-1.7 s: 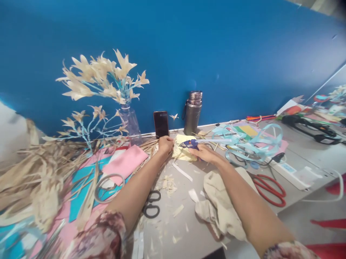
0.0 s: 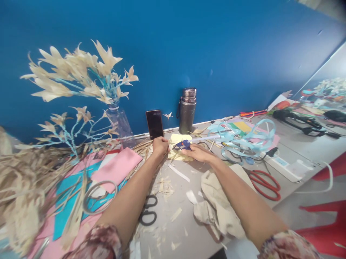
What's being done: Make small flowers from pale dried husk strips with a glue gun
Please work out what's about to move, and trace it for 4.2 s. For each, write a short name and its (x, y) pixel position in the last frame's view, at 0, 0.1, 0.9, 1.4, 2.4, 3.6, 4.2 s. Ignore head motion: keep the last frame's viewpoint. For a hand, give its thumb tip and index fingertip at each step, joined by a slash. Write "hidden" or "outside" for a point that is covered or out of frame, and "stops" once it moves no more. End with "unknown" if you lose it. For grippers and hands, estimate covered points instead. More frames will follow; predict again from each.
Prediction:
blue glue gun: (183, 145) (183, 145) (187, 153) (185, 174) stops
small pale husk flower: hidden hidden (165, 129) (178, 122) (185, 152) (180, 154) (180, 155)
left hand: (169, 144)/(168, 142) (169, 144)/(168, 142) (169, 132)/(164, 132) (181, 128)/(174, 128) (183, 158)/(180, 157) (179, 155)/(177, 157) (179, 154)/(179, 157)
right hand: (181, 150)/(193, 156) (182, 150)/(193, 156) (190, 164)/(191, 158) (189, 158)/(189, 159) (189, 140)/(188, 141) (184, 150)/(186, 151) (183, 155)/(184, 155)

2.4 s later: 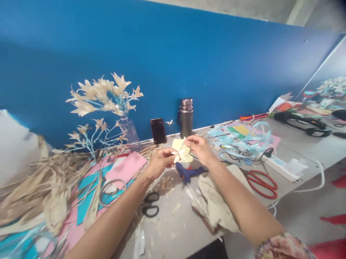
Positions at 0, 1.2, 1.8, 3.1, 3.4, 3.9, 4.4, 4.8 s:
small pale husk flower: (182, 153) (176, 153) (175, 153) (178, 152) (175, 154) stops
left hand: (180, 157)/(178, 157) (175, 154)/(174, 156) (175, 153)/(175, 155) (175, 154)/(177, 156) (173, 153)/(175, 155) (172, 152)/(175, 153) (172, 153)/(175, 153) (174, 155)/(175, 157)
right hand: (184, 142)/(185, 143) (179, 149)/(180, 150) (178, 153)/(179, 153) (182, 148)/(183, 149) (179, 151)/(180, 153) stops

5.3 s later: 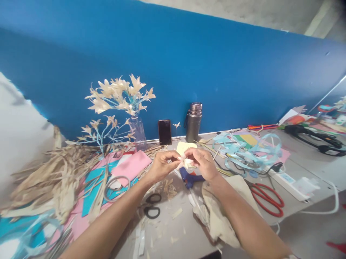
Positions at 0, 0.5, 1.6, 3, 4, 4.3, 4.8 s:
right hand: (192, 151)/(184, 158) (185, 155)/(184, 159) (184, 155)/(184, 160) (184, 157)/(182, 159) (184, 155)/(185, 159) (187, 150)/(184, 157) (185, 153)/(184, 160)

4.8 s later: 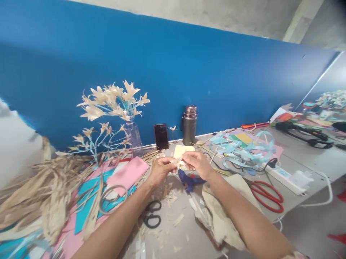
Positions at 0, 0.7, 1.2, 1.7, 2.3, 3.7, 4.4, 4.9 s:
right hand: (182, 155)/(183, 163) (183, 154)/(182, 157) (181, 158)/(181, 163) (182, 159)/(183, 163) (182, 163)/(180, 162) (180, 158)/(181, 163) (179, 161)/(182, 163) (181, 158)/(184, 161)

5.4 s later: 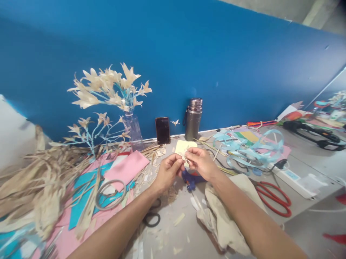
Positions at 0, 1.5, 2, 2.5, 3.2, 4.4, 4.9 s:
small pale husk flower: (185, 160) (181, 160) (184, 159) (185, 155) (183, 157) (175, 163) (174, 162)
left hand: (185, 158)/(182, 166) (183, 158)/(180, 164) (184, 159)/(181, 164) (182, 156)/(182, 155) (180, 157)/(179, 159) (175, 156)/(172, 159) (171, 161)/(170, 161)
right hand: (184, 153)/(187, 158) (185, 155)/(185, 157) (188, 159)/(186, 158) (188, 155)/(187, 155) (188, 153)/(188, 156) (199, 191)/(195, 177) (198, 187)/(194, 175)

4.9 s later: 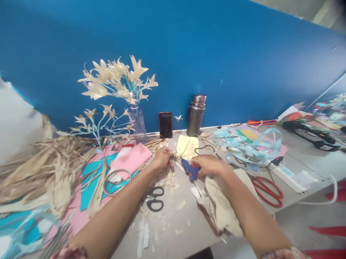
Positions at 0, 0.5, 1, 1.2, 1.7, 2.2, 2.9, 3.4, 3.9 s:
blue glue gun: (191, 169) (208, 142) (199, 145) (197, 145) (196, 145) (195, 145) (194, 144) (195, 144) hidden
small pale husk flower: (176, 155) (175, 155) (173, 144) stops
left hand: (173, 155)/(173, 155) (173, 153)/(173, 154) (172, 145)/(172, 146) stops
right hand: (198, 179)/(195, 169) (209, 145)/(203, 145) (200, 148)/(192, 152) (198, 149)/(192, 154) (196, 149)/(190, 154) (195, 149)/(192, 154) stops

